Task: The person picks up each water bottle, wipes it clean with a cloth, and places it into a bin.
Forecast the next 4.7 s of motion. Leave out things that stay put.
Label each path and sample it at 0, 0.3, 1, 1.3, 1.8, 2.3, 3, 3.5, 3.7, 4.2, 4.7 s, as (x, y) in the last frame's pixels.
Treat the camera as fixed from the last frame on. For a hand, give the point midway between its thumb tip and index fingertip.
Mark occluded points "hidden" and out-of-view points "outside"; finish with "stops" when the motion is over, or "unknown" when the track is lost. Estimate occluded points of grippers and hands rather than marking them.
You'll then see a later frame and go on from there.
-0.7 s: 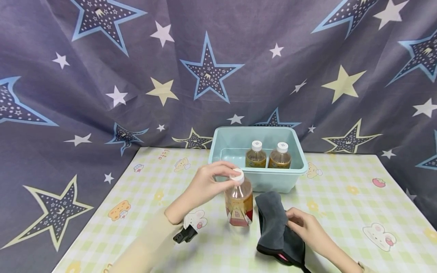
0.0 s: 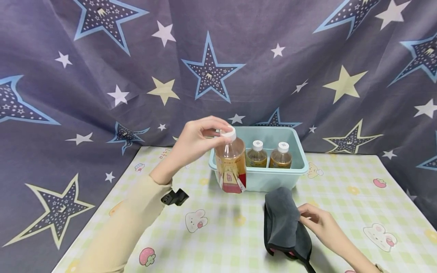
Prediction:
tea bottle with white cap: (231, 162) (230, 150) (229, 139) (229, 141) (230, 148) (231, 153) stops
dark gray cloth: (285, 225) (290, 224) (304, 222) (304, 222) (303, 222) (302, 224) (301, 224) (300, 225) (299, 225) (290, 228) (281, 229)
left hand: (226, 135) (225, 119) (223, 110) (223, 115) (225, 126) (227, 135) (229, 144) (229, 144) (228, 145) (223, 143) (212, 147)
right hand: (288, 215) (292, 213) (310, 211) (312, 211) (311, 212) (309, 213) (306, 214) (304, 214) (302, 213) (289, 214) (272, 215)

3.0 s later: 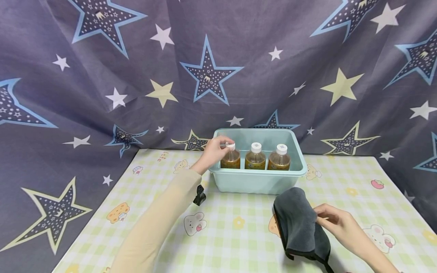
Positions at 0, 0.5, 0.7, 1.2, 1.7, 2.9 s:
dark gray cloth: (300, 226) (299, 227) (298, 227) (289, 230) (280, 231) (263, 234)
left hand: (227, 146) (228, 146) (227, 147) (222, 145) (210, 149) (195, 181)
right hand: (305, 215) (303, 216) (301, 215) (288, 216) (271, 217) (251, 224)

